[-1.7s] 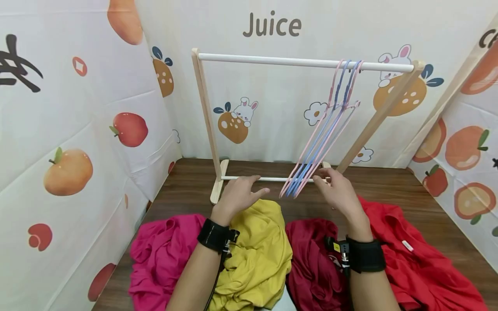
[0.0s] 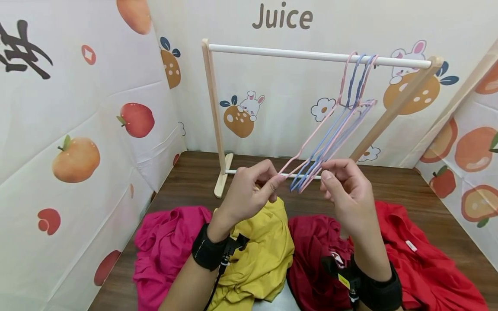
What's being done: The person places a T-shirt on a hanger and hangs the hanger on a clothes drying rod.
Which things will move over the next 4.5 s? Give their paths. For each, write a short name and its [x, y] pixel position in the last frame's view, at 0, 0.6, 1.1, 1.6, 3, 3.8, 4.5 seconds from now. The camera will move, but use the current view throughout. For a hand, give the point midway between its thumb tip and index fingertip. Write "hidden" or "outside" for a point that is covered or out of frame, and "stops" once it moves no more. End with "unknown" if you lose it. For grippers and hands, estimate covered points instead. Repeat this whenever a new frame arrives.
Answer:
pink plastic hanger: [321, 134] [309, 113] [315, 137] [283, 147] [266, 156] stops
left hand: [281, 184] [261, 186] [292, 262] unknown
right hand: [326, 170] [298, 179] [284, 190] [272, 214] [281, 219] [284, 221] [288, 223]

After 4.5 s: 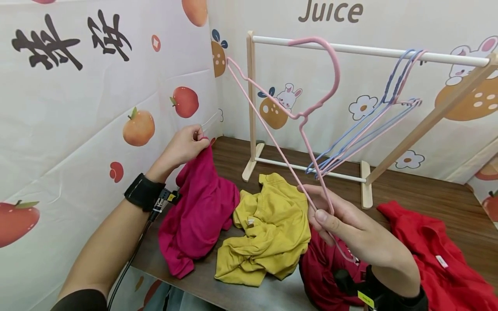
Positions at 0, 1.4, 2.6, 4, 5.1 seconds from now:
pink plastic hanger: [294, 145] [300, 145] [257, 183] [258, 178] [255, 174]
left hand: [200, 141] [192, 143] [191, 128] [191, 131] [204, 139]
right hand: [308, 203] [318, 201] [309, 240] [288, 225] [285, 223]

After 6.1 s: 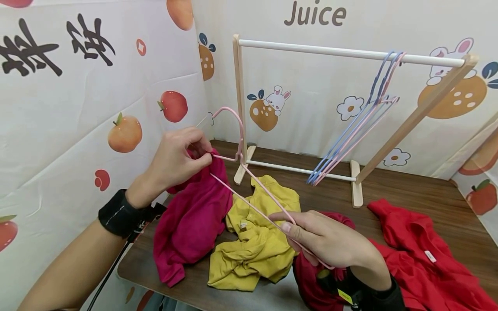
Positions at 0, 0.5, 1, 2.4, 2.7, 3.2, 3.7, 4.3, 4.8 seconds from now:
pink plastic hanger: [241, 179] [243, 178] [244, 175] [249, 163] [256, 162] [286, 177] [317, 187] [312, 179] [283, 150]
magenta T-shirt: [193, 218] [198, 217] [204, 214] [201, 208] [207, 210] [215, 211] [229, 212] [238, 216] [234, 219]
left hand: [205, 153] [214, 153] [221, 151] [221, 137] [227, 138] [253, 145] [277, 154] [273, 149] [248, 128]
right hand: [274, 227] [274, 226] [274, 223] [292, 205] [282, 208] [267, 206] [267, 194] [275, 206] [272, 211]

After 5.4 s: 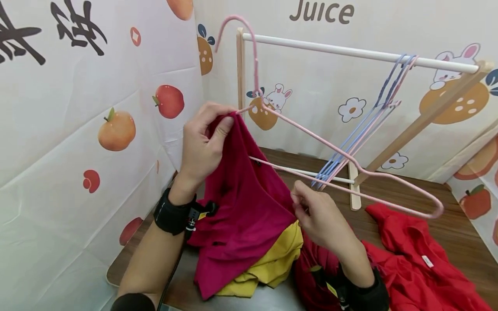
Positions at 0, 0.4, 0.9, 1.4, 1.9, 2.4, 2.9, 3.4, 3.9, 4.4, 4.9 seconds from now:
pink plastic hanger: [263, 134] [250, 139] [243, 141] [233, 140] [233, 138] [234, 137] [236, 144] [245, 158] [254, 165] [258, 168] [259, 168]
magenta T-shirt: [241, 216] [246, 213] [249, 214] [251, 213] [259, 212] [258, 212] [258, 215] [259, 217] [260, 221] [261, 226] [257, 226]
left hand: [236, 115] [222, 119] [218, 125] [210, 126] [212, 129] [215, 129] [219, 133] [227, 140] [238, 147] [242, 146] [241, 143]
right hand: [296, 207] [302, 201] [316, 210] [319, 207] [344, 202] [345, 210] [345, 212] [341, 210] [323, 203] [304, 202] [296, 197]

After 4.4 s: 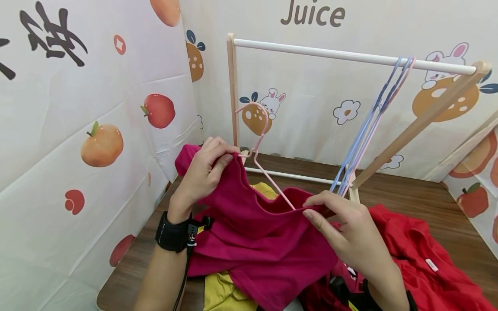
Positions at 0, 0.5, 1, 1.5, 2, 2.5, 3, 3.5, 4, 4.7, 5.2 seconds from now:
pink plastic hanger: [255, 179] [256, 179] [260, 173] [261, 171] [251, 166] [253, 163] [261, 165] [277, 162] [271, 136] [248, 95] [235, 105]
magenta T-shirt: [261, 242] [256, 242] [251, 238] [249, 239] [256, 240] [261, 242] [258, 246] [250, 240] [247, 229] [214, 199] [215, 197]
left hand: [236, 156] [236, 152] [228, 147] [215, 146] [206, 139] [211, 139] [226, 144] [234, 148] [233, 147] [221, 143] [213, 139]
right hand: [305, 215] [296, 209] [306, 208] [308, 211] [313, 228] [307, 228] [302, 230] [291, 240] [276, 198] [235, 138] [222, 142]

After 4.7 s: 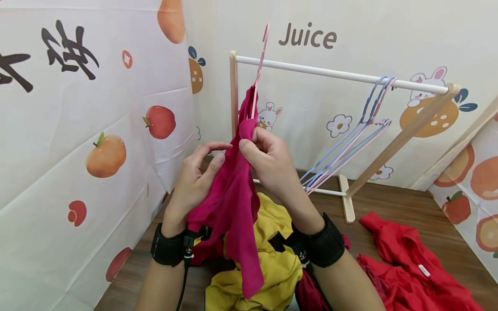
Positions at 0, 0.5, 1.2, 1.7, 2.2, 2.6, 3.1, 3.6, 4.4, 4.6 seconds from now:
pink plastic hanger: [254, 108] [240, 117] [238, 119] [238, 119] [236, 120] [235, 120] [240, 121] stops
magenta T-shirt: [231, 203] [226, 202] [225, 194] [229, 187] [231, 184] [231, 182] [237, 173] stops
blue plastic hanger: [342, 148] [342, 148] [342, 148] [342, 148] [360, 142] [364, 144] stops
yellow T-shirt: [265, 263] [265, 263] [265, 263] [265, 263] [265, 263] [265, 263] [265, 263] [265, 263] [266, 254] [267, 253]
left hand: [226, 152] [219, 148] [219, 156] [206, 153] [196, 154] [181, 153] [223, 162] [256, 208] [253, 219] [261, 216]
right hand: [242, 147] [227, 151] [247, 166] [306, 173] [348, 178] [360, 185] [360, 185] [361, 188] [363, 192] [362, 192]

